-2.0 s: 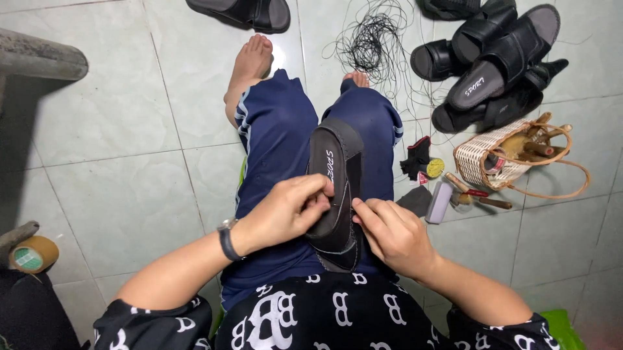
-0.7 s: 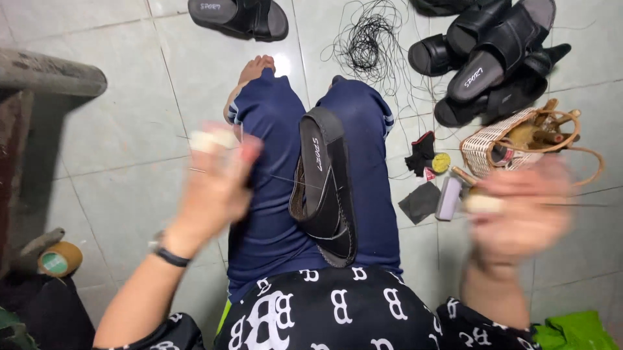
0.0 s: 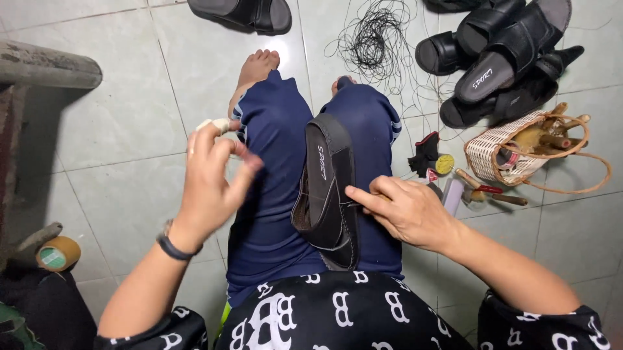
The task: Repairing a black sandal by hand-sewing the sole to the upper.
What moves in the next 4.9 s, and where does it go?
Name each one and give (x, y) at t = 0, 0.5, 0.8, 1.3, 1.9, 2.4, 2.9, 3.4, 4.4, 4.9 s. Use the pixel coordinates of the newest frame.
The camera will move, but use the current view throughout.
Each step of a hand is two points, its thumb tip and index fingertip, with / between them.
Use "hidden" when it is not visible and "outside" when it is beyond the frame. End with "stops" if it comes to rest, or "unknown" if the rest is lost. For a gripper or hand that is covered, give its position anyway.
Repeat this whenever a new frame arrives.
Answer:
black slide sandal: (329, 191) (333, 190) (331, 188) (353, 194) (372, 190) (336, 189) (331, 189) (330, 190) (324, 186) (323, 187)
wooden-handled sewing awl: (372, 195) hidden hidden hidden hidden hidden hidden (403, 233) (375, 212) hidden
black stitching thread: (349, 203) hidden hidden hidden (272, 193) hidden hidden hidden (315, 210) (344, 192)
left hand: (263, 164)/(259, 163) (337, 240)/(331, 189) (344, 232)/(342, 195) (343, 236)/(352, 186) (363, 211)/(355, 195) (324, 199)/(328, 195) (308, 197)/(328, 182) (301, 196)/(319, 182) (311, 189)/(319, 206) (236, 127)/(242, 135)
right hand: (367, 211)/(348, 186) (373, 203)/(350, 191) (359, 208)/(347, 194) (396, 218)/(388, 204) (393, 214)/(387, 207) (362, 210)/(350, 195) (421, 213)/(380, 194) (379, 236)/(376, 233) (357, 215)/(353, 183) (355, 202)/(343, 174)

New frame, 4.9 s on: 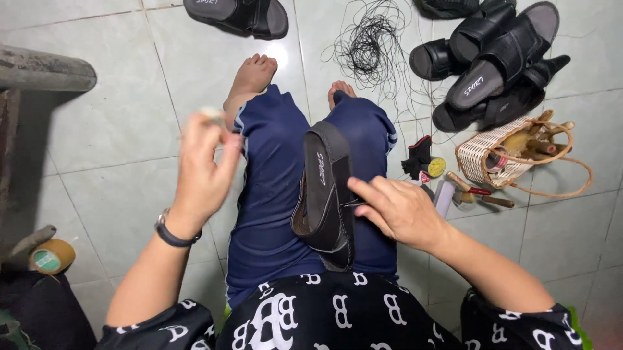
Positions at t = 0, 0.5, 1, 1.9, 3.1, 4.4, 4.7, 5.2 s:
black slide sandal: (327, 194) (330, 198) (325, 194) (326, 192) (329, 192) (343, 190) (328, 192) (327, 197)
black stitching thread: (350, 203) hidden hidden hidden (280, 176) hidden hidden hidden
left hand: (246, 139)/(251, 147) (338, 220)/(341, 188) (304, 219)/(310, 221) (299, 203)/(321, 189) (252, 153)/(245, 152) (327, 213)/(315, 204) (324, 211)/(328, 211) (332, 204)/(341, 183)
right hand: (359, 211)/(348, 184) (369, 215)/(348, 198) (354, 216)/(344, 198) (358, 222)/(352, 215) (368, 204)/(350, 184) (377, 206)/(369, 196) (368, 205)/(358, 194) (405, 208)/(378, 189)

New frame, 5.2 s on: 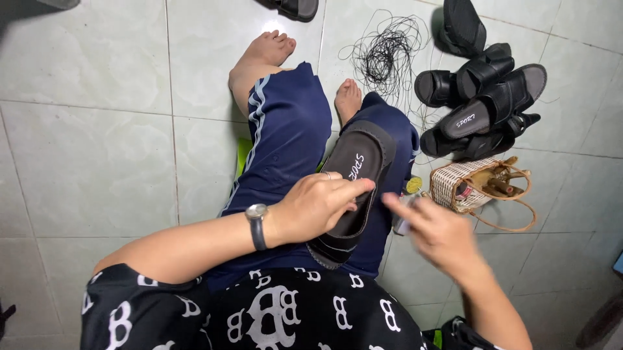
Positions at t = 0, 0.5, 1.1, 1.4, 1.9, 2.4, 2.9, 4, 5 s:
black slide sandal: (352, 194) (356, 193) (353, 191) (369, 193) (371, 194) (370, 194) (371, 194) (347, 191) (348, 190)
wooden-handled sewing awl: hidden hidden hidden (422, 223) (421, 237) (425, 231) (431, 242) hidden hidden
left hand: (354, 202)/(371, 183) (369, 197)/(376, 192) (354, 198)/(369, 183) (377, 220)/(387, 188) (378, 222)/(387, 188) (376, 222)/(380, 193) (378, 221)/(383, 192) (336, 198)/(317, 197) (358, 210)/(367, 178)
right hand: (414, 218)/(394, 195) (401, 244)/(394, 242) (385, 239)/(379, 239) (402, 225)/(410, 207) (406, 241)/(402, 243) (400, 228)/(401, 226) (412, 230)/(422, 226) (375, 207)/(371, 188) (390, 210)/(369, 190)

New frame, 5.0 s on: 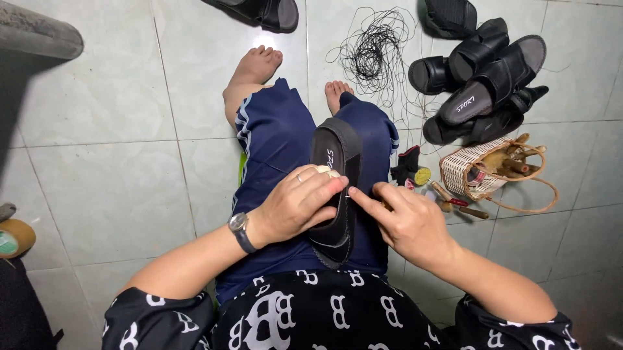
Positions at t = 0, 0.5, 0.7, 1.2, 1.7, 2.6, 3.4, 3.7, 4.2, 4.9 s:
black slide sandal: (334, 192) (336, 192) (334, 192) (335, 189) (329, 192) (332, 194) (335, 193) (336, 192) (334, 189) (362, 194)
wooden-handled sewing awl: hidden hidden hidden hidden (501, 255) (457, 190) (386, 197) (385, 195) hidden hidden
left hand: (341, 212)/(346, 179) (328, 207)/(317, 199) (320, 204)/(331, 203) (314, 197)/(337, 186) (196, 166)/(208, 142) (323, 197)/(305, 198) (331, 198)/(334, 175) (338, 203)/(342, 178) (348, 200)/(350, 171) (350, 199)/(336, 198)
right hand: (376, 208)/(354, 191) (365, 205)/(355, 191) (360, 208)/(353, 193) (405, 221)/(373, 208) (539, 254)/(543, 263) (441, 168)/(444, 138) (378, 202)/(357, 188) (379, 198)/(356, 187) (362, 199)/(352, 185) (388, 206)/(380, 196)

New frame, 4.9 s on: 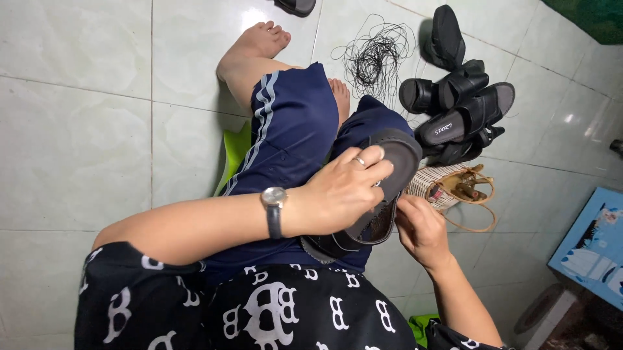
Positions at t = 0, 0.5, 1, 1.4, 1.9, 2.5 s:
black slide sandal: (375, 196) (352, 190) (359, 191) (363, 191) (354, 193) (357, 189)
wooden-handled sewing awl: hidden hidden hidden (401, 217) (421, 245) (402, 208)
left hand: (378, 200)/(366, 197) (352, 206)/(366, 181) (367, 221)/(386, 181) (373, 220)/(388, 181) (357, 195)/(355, 194) (348, 189)/(341, 180)
right hand: (397, 211)/(394, 201) (378, 207)/(376, 191) (400, 239)/(384, 224) (388, 208)/(387, 199) (403, 251)/(399, 248) (386, 208)/(391, 187)

